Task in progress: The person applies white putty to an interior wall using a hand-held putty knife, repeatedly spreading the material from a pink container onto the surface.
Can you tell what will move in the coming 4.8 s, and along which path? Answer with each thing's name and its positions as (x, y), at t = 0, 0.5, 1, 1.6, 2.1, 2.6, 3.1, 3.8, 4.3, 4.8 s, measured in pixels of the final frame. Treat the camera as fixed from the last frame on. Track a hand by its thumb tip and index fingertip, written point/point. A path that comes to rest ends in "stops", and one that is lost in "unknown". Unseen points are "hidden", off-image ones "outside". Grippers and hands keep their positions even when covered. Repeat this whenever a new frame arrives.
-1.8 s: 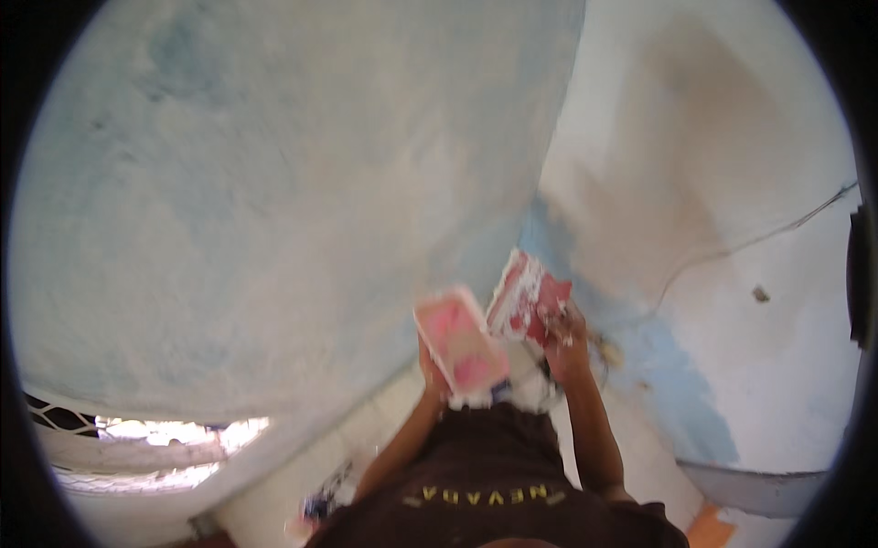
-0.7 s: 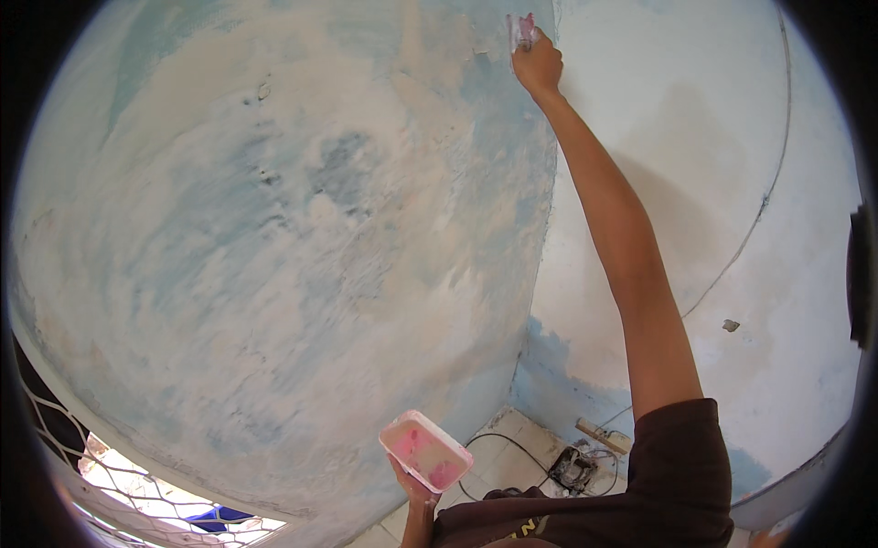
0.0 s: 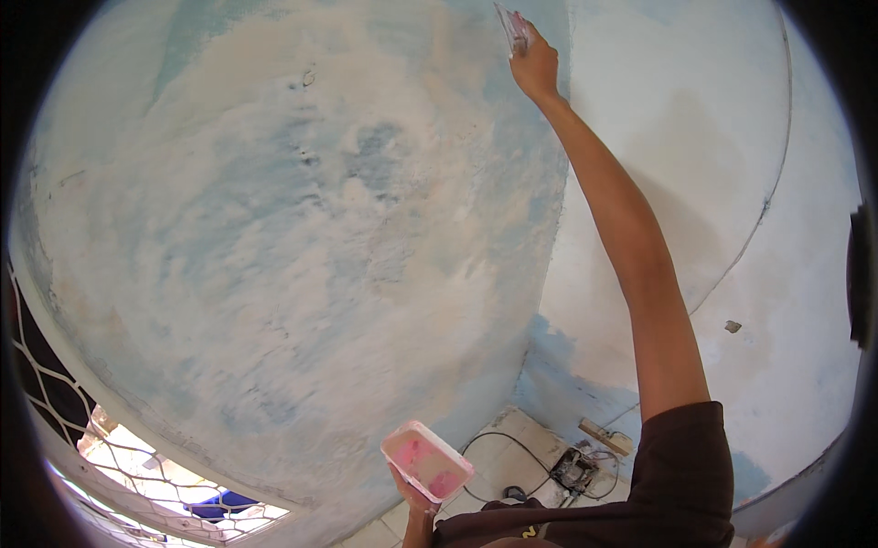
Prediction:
pink plastic putty container: (427, 462) (424, 466) (420, 475) (433, 478) (434, 465) (435, 450) (441, 439) (422, 464) (416, 483) (412, 493)
red putty knife: (512, 30) (455, 165) (407, 199) (416, 66) (534, 30) (494, 42) (358, 213) (447, 62) (424, 169) (459, 47)
left hand: (388, 463)/(409, 441) (385, 469)/(406, 447) (382, 478)/(402, 455) (398, 483)/(416, 461) (398, 472)/(416, 449) (396, 460)/(413, 436) (403, 450)/(420, 426) (383, 471)/(396, 445) (376, 487)/(399, 462) (372, 499)/(388, 474)
right hand: (513, 34)/(516, 9) (456, 176)/(440, 152) (425, 231)/(405, 202) (416, 96)/(421, 65) (533, 40)/(541, 17) (494, 64)/(484, 31) (383, 220)/(355, 209) (472, 85)/(457, 68) (460, 192)/(425, 169) (458, 64)/(460, 40)

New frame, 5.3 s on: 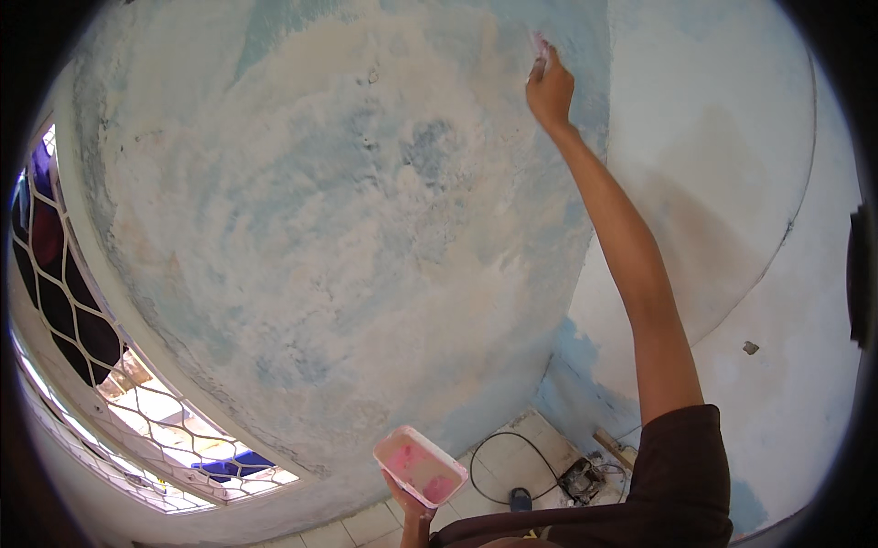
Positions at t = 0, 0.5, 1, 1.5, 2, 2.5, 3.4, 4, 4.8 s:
pink plastic putty container: (420, 467) (419, 459) (406, 470) (432, 455) (468, 463) (483, 465) (489, 459) (489, 468) (509, 450)
red putty knife: (539, 53) (395, 214) (437, 155) (481, 423) (503, 454) (512, 454) (497, 468) (496, 475) (570, 441)
left hand: (381, 469)/(401, 446) (382, 462)/(404, 439) (369, 472)/(389, 449) (392, 452)/(416, 434) (431, 463)/(455, 440) (451, 461)/(474, 445) (460, 460)/(485, 444) (459, 465)/(477, 450) (503, 446)/(508, 430)
right hand: (535, 61)/(538, 39) (433, 203)/(396, 196) (444, 189)/(438, 152) (497, 421)/(497, 419) (507, 465)/(507, 455) (519, 462)/(520, 455) (508, 472)/(509, 460) (509, 480)/(507, 457) (582, 445)/(578, 436)

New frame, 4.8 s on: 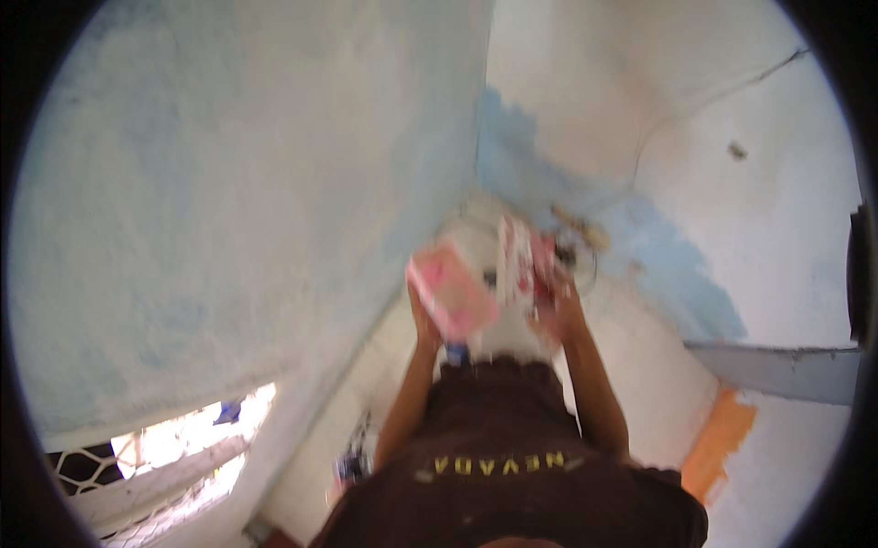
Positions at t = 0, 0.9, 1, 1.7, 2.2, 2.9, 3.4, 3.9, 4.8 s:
pink plastic putty container: (451, 290) (396, 236) (396, 234) (400, 236) (404, 247) (390, 263) (395, 259) (403, 255) (400, 254)
left hand: (442, 290)/(443, 263) (363, 241)/(385, 217) (363, 239)/(387, 215) (375, 244)/(390, 222) (370, 257)/(395, 228) (357, 274)/(376, 247) (359, 266)/(381, 241) (365, 266)/(387, 241) (370, 262)/(392, 236)

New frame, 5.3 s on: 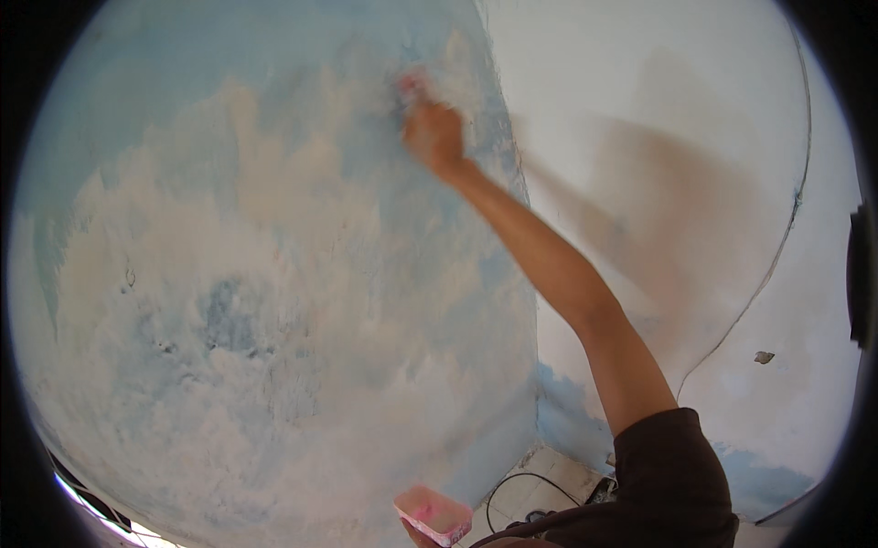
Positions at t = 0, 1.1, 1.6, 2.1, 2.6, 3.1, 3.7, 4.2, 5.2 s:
pink plastic putty container: hidden hidden hidden hidden hidden hidden (470, 483) (456, 504) (441, 510)
red putty knife: (414, 89) (483, 56) (389, 109) (450, 80) (487, 71) (478, 51) (530, 77) (504, 90) (429, 42)
right hand: (415, 116)/(412, 85) (480, 63)/(479, 42) (411, 127)/(394, 94) (454, 98)/(450, 78) (486, 85)/(482, 62) (476, 69)/(472, 43) (538, 85)/(540, 69) (508, 95)/(510, 93) (430, 57)/(424, 33)

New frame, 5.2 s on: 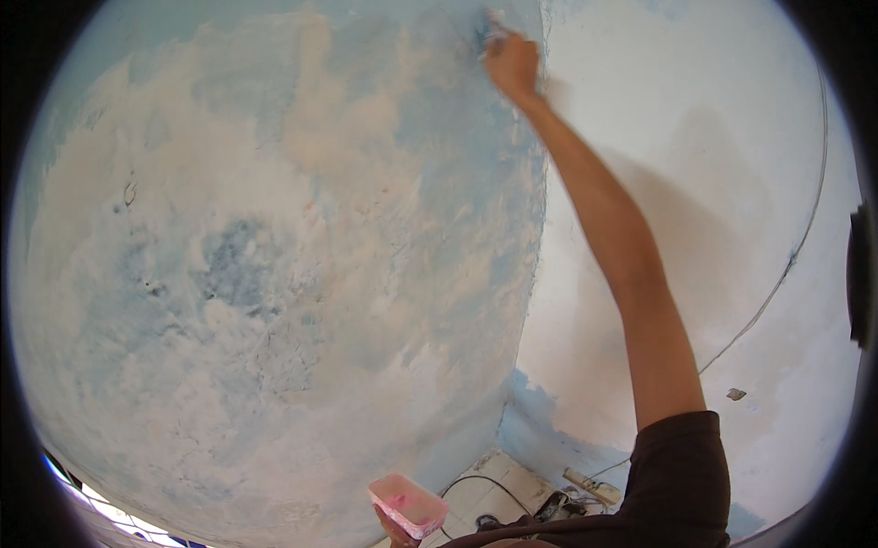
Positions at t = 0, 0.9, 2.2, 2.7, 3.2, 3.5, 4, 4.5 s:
red putty knife: (492, 34) (442, 102) (458, 68) (443, 93) (503, 24) (378, 147) (427, 72) (528, 24)
left hand: (388, 504)/(403, 490) (381, 496)/(403, 481) (369, 505)/(391, 489) (367, 505)/(392, 489) unknown
right hand: (490, 49)/(490, 24) (467, 116)/(437, 85) (479, 73)/(468, 44) (466, 127)/(451, 100) (492, 36)/(499, 27) (430, 146)/(398, 125) (464, 106)/(442, 79) (524, 25)/(528, 16)

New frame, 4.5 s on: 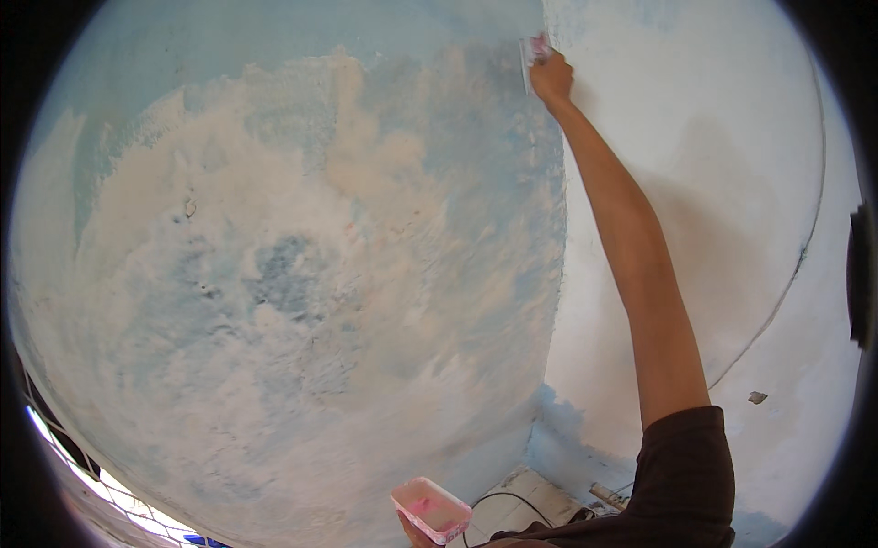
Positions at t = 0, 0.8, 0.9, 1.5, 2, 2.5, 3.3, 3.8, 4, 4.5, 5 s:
pink plastic putty container: hidden hidden hidden (467, 476) (469, 483) (468, 489) (409, 524) (357, 528) (380, 540) outside outside
red putty knife: (535, 56) (567, 71) (564, 66) (542, 105) (482, 243) (453, 231) (303, 270) (387, 495) (408, 530) outside (454, 546)
right hand: (531, 58)/(534, 48) (576, 85)/(573, 66) (569, 72)/(569, 56) (540, 119)/(535, 89) (496, 245)/(485, 223) (465, 249)/(450, 226) (347, 265)/(307, 255) (405, 493)/(408, 487) (419, 532)/(430, 533) outside (471, 545)/(473, 523)

